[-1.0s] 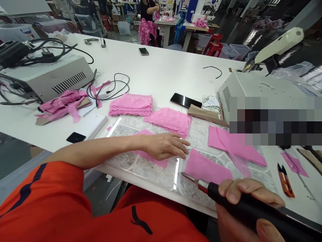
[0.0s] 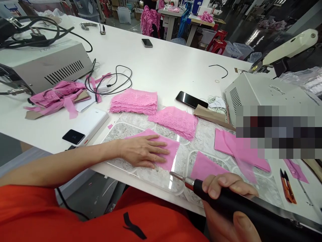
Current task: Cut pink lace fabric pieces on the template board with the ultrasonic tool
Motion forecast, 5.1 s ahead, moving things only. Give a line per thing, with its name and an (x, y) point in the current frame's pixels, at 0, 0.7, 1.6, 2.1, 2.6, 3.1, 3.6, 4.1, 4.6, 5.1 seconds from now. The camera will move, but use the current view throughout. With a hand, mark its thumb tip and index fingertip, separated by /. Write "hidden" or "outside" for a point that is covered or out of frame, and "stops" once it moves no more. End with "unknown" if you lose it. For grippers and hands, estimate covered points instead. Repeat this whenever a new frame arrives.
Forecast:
black handheld ultrasonic tool: (259, 215) (253, 208) (236, 192) (227, 186) (219, 180) (159, 166) (152, 162) (157, 163) (158, 159) (196, 145)
left hand: (154, 169)/(168, 165) (154, 169)/(167, 165) (128, 147)/(142, 151) (123, 148)/(140, 153) (125, 148)/(140, 152) (123, 147)/(136, 153) (123, 147)/(135, 155) (123, 146)/(134, 153) (120, 144)/(129, 153) (129, 146)/(139, 148)
right hand: (236, 207)/(233, 190) (235, 204)/(232, 188) (234, 196)/(231, 183) unknown

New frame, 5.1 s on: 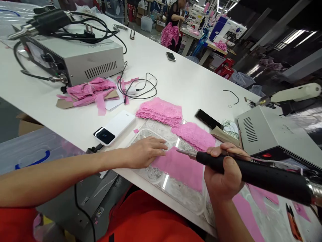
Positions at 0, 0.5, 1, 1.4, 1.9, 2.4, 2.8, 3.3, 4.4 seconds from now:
black handheld ultrasonic tool: (254, 173) (249, 163) (245, 160) (298, 179) (306, 193) (306, 194) (304, 190) outside outside
left hand: (157, 154)/(166, 157) (167, 161)/(173, 159) (168, 161)/(173, 159) (169, 160)/(175, 158) (195, 179)/(199, 174) (197, 184)/(201, 178) (196, 186)/(201, 179) (200, 198)/(208, 191) (198, 206)/(207, 198)
right hand: (222, 157)/(227, 154) (218, 148)/(222, 145) (213, 146)/(217, 146) (253, 158)/(257, 155) (265, 171)/(270, 168) (266, 171)/(269, 169) (264, 168)/(268, 169) (278, 184)/(278, 180) (284, 190)/(278, 183)

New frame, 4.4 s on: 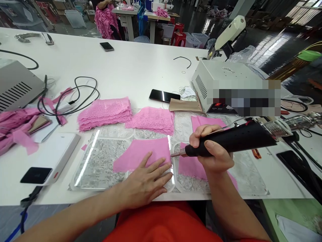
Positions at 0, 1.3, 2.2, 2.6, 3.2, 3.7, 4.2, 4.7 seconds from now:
black handheld ultrasonic tool: (236, 138) (208, 136) (194, 134) (185, 134) (167, 137) (157, 140) (156, 140) (149, 145)
left hand: (166, 189)/(173, 177) (127, 164)/(135, 153) (128, 165)/(136, 155) (128, 166)/(136, 158) (123, 182)/(127, 171) (119, 183)/(122, 171) stops
right hand: (206, 142)/(204, 137) (183, 130)/(186, 127) (171, 131)/(174, 128) (164, 131)/(167, 128) (148, 135)/(152, 131) (140, 138)/(144, 133) (139, 139)/(143, 137) (133, 146)/(134, 141)

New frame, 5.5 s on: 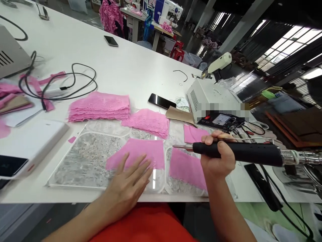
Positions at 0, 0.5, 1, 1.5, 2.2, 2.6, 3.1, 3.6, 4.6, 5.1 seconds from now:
black handheld ultrasonic tool: (246, 152) (244, 154) (241, 153) (238, 152) (243, 161) (243, 162) (243, 162) (243, 165) (289, 187) (285, 184)
left hand: (146, 178)/(154, 171) (177, 176)/(179, 164) (178, 176)/(179, 162) (178, 176)/(179, 162) (173, 184)/(177, 174) (173, 184)/(178, 174) (173, 186)/(177, 176) (173, 186)/(178, 177) (179, 166)/(181, 157) (179, 166)/(182, 157)
right hand: (217, 143)/(219, 139) (219, 145)/(222, 142) (216, 145)/(219, 141) (214, 143)/(216, 143) (218, 153)/(219, 150) (218, 154)/(219, 150) (218, 155)/(221, 151) (217, 159)/(218, 156) (259, 171)/(262, 168) (255, 168)/(258, 168)

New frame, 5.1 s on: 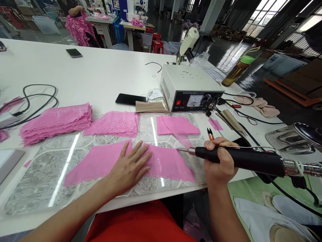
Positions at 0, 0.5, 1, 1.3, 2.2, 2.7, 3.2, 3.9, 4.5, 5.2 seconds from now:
black handheld ultrasonic tool: (248, 159) (233, 156) (227, 153) (223, 151) (244, 152) (269, 168) (267, 165) (287, 175) (282, 177) (303, 192)
left hand: (148, 165)/(152, 154) (148, 166)/(152, 154) (148, 166)/(151, 155) (149, 166)/(150, 155) (147, 168)/(152, 157) (173, 190)/(180, 175) (177, 192)/(183, 176) (176, 191)/(183, 176) (176, 193)/(183, 177) (176, 194)/(183, 178)
right hand: (218, 149)/(222, 147) (207, 147)/(211, 144) (200, 146)/(204, 145) (195, 144)/(199, 141) (210, 143)/(212, 139) (234, 157)/(235, 152) (233, 156)/(234, 151) (247, 164)/(247, 158) (244, 165)/(244, 161) (261, 178)/(259, 171)

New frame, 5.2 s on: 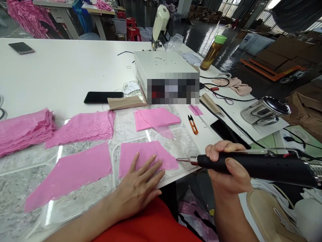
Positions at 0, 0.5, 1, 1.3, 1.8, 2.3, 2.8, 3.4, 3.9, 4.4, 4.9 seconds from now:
black handheld ultrasonic tool: (262, 167) (271, 172) (228, 166) (208, 169) (167, 176) (167, 176) (167, 176) hidden hidden hidden hidden
pink lace fabric piece: (74, 173) (74, 173) (74, 173) (74, 173) (74, 173) (74, 173) (77, 183) outside outside hidden hidden
pink lace fabric piece: (146, 157) (146, 157) (146, 157) (145, 165) (88, 170) (71, 182) (71, 185) outside outside stops
left hand: (159, 189)/(165, 172) (163, 186)/(166, 174) (177, 171)/(178, 169) (154, 148)/(156, 151) (37, 170)/(37, 174) (19, 207)/(25, 208) (24, 225)/(36, 210) outside outside (56, 144)/(59, 150) (79, 147)/(71, 137)
right hand: (228, 160)/(227, 153) (239, 162)/(240, 154) (235, 161)/(233, 152) unknown

